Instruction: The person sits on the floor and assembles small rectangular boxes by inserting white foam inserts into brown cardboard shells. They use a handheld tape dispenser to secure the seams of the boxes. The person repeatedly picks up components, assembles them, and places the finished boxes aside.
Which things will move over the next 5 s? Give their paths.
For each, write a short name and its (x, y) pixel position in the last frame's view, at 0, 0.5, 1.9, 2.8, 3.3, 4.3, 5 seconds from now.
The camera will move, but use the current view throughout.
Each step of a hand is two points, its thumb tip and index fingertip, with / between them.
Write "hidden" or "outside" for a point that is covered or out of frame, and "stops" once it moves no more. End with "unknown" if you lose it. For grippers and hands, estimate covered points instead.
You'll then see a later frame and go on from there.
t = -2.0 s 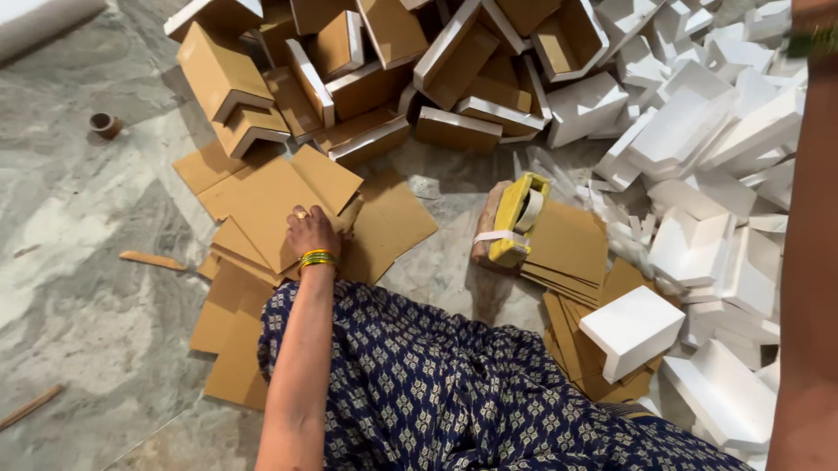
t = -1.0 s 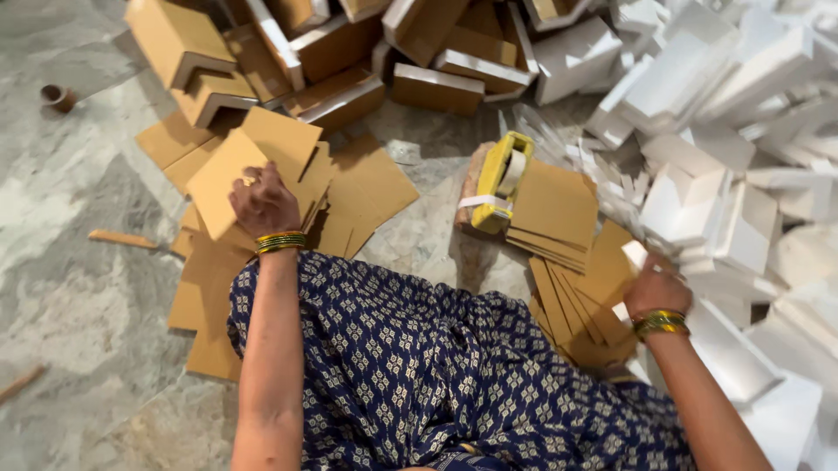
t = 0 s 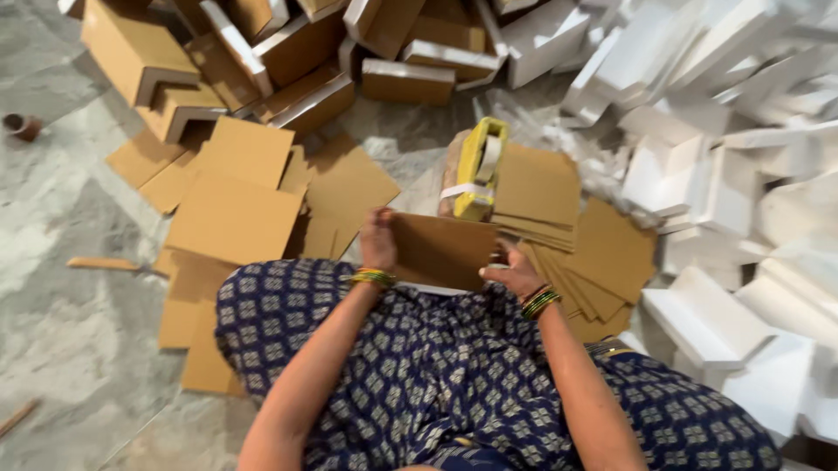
white L-shaped foam insert: (439, 287) (432, 237) (443, 240) (440, 237) (432, 236) (461, 250) (456, 264)
brown cardboard sheet: (441, 250) (431, 267) (437, 270) (437, 268) (426, 265) (468, 290) (450, 295)
tan cardboard sheet: (537, 184) (537, 184) (537, 184) (544, 176) (568, 194) (483, 211) (480, 222)
left hand: (382, 222)/(383, 214) (399, 265)/(377, 241) (410, 254)/(402, 235) (409, 256)/(396, 234) (400, 251)/(394, 230) (422, 224)/(427, 217) (418, 231)/(425, 221)
right hand: (485, 271)/(486, 246) (451, 285)/(457, 274) (469, 266)/(485, 251) (560, 203)/(597, 200) (618, 197)/(630, 198) (530, 277)/(534, 260) (515, 293)/(528, 249)

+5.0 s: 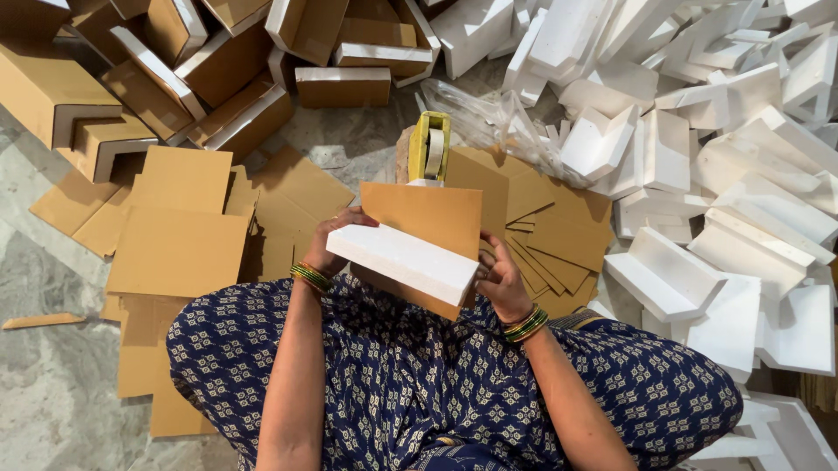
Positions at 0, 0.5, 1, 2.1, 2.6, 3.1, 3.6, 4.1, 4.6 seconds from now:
white L-shaped foam insert: (403, 262) (403, 251) (402, 254) (402, 252) (410, 238) (389, 239) (393, 245) (388, 242) (392, 248)
brown cardboard sheet: (406, 293) (411, 284) (409, 287) (397, 279) (409, 269) (389, 268) (391, 274) (385, 272) (386, 279)
tan cardboard sheet: (423, 217) (432, 205) (428, 203) (489, 184) stops
left hand: (368, 236)/(373, 224) (366, 233)/(372, 223) (366, 233)/(374, 224) (365, 254)/(369, 242) (387, 247)/(375, 227) (425, 249)/(418, 229) (417, 254)/(419, 238) (416, 252)/(414, 237) (422, 259)/(416, 238)
right hand: (469, 280)/(476, 236) (478, 279)/(485, 232) (470, 290)/(475, 232) (437, 274)/(440, 247) (445, 254)/(447, 233) (437, 256)/(434, 229) (431, 189)/(433, 191) (426, 279)/(431, 266) (427, 272)/(434, 270)

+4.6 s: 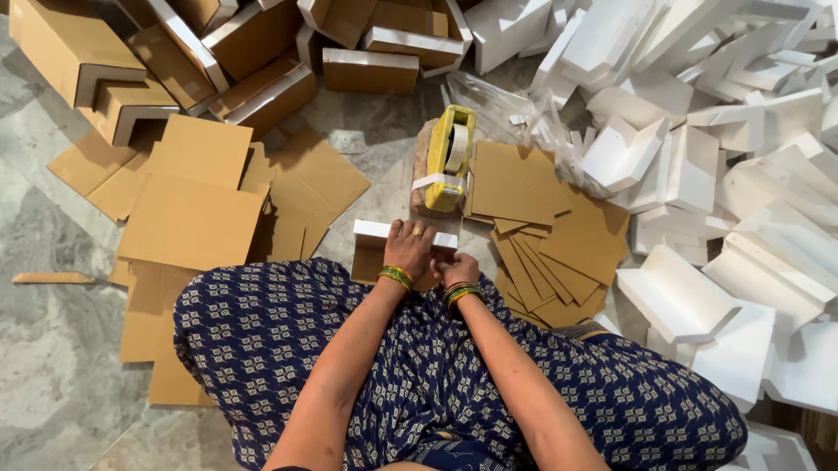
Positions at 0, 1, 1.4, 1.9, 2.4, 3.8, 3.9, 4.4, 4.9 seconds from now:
white L-shaped foam insert: (405, 234) (405, 239) (399, 234) (444, 236) (450, 241) (456, 247) (454, 248) (454, 259) (456, 249)
brown cardboard sheet: (395, 264) (396, 266) (394, 261) (436, 265) (438, 268) (439, 273) (441, 275) (443, 284) (436, 274)
left hand: (434, 249)/(431, 226) (435, 255)/(430, 228) (428, 248)/(426, 227) (407, 241)/(405, 211) (408, 246)/(414, 225) (417, 259)/(420, 231) (417, 257)/(420, 228) (422, 259)/(428, 209) (423, 255)/(415, 225)
right hand: (436, 262)/(443, 261) (437, 235)/(437, 235) (440, 255)/(441, 236) (469, 254)/(474, 233) (475, 210)/(475, 195) (440, 220)/(447, 220) (437, 222)/(444, 227) (440, 233)/(446, 240) (426, 257)/(430, 232)

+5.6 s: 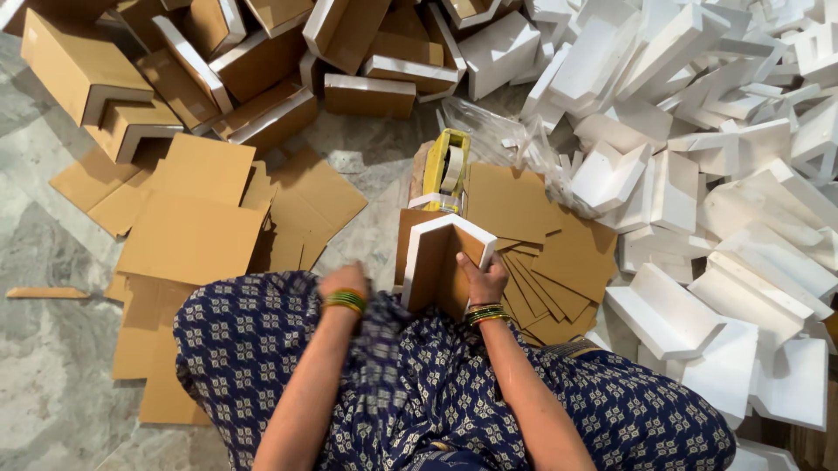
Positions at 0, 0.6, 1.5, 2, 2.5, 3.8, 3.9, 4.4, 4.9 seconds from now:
white L-shaped foam insert: (448, 230) (446, 235) (414, 260) (412, 257) (407, 257) (406, 262) (407, 265) (410, 267) (435, 267)
brown cardboard sheet: (445, 272) (445, 278) (407, 287) (406, 285) (404, 284) (401, 288) (402, 291) (404, 293) (429, 290)
left hand: (359, 269)/(356, 261) (422, 281)/(405, 234) (429, 268)/(438, 256) (433, 267)/(433, 254) (433, 269)/(433, 254) (430, 278)/(429, 256) (429, 280)/(428, 257) (433, 280)/(430, 256) (452, 274)/(454, 260)
right hand: (461, 255)/(473, 250) (463, 260)/(472, 250) (453, 218)/(456, 217) (442, 311)/(440, 304) (448, 258)/(454, 245) (461, 276)/(462, 273) (459, 260)/(460, 260) (435, 265)/(438, 273) (475, 289)/(470, 275)

